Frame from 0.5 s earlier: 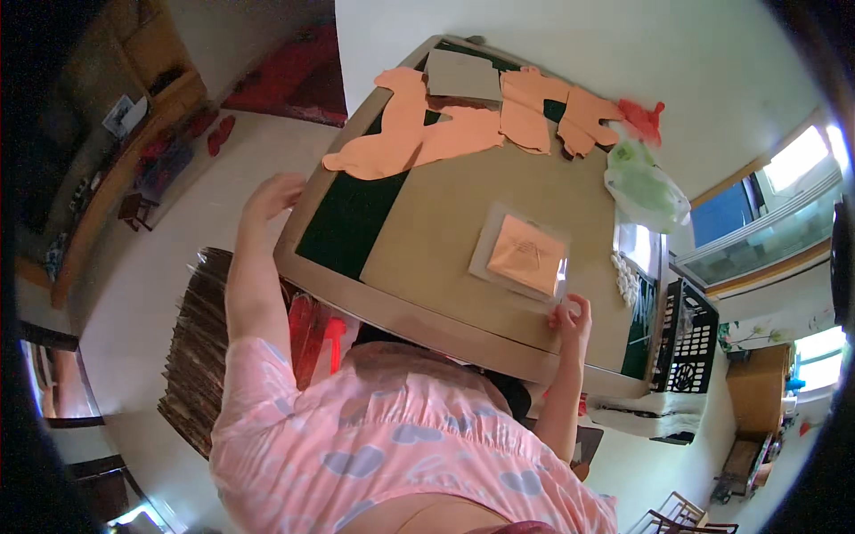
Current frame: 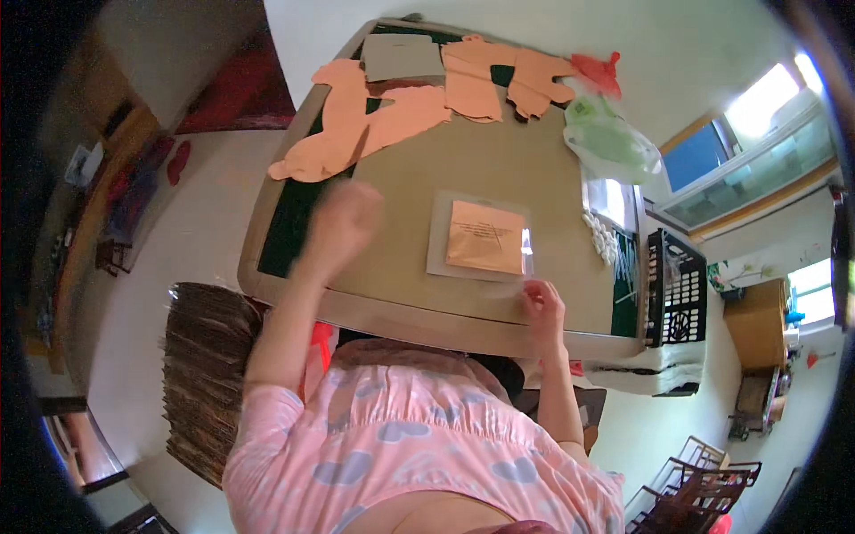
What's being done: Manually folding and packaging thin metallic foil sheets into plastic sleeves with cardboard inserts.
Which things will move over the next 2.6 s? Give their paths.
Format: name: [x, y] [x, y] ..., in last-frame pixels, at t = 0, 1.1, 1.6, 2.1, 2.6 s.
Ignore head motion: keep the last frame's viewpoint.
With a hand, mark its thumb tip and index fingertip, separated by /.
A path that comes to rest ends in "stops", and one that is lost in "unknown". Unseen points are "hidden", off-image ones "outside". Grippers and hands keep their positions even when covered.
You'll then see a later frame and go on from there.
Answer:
plastic sleeve with folded copper foil and cardboard insert: [482, 238] [480, 240] [479, 242] [472, 240] [442, 248]
left hand: [365, 219]/[368, 200] [422, 266]/[422, 257] [432, 286]/[444, 269] [430, 281]/[437, 267] [233, 304]/[231, 297]
right hand: [528, 297]/[527, 285] [521, 286]/[524, 280] [461, 293]/[455, 271] [534, 267]/[532, 250] [493, 217]/[498, 215]

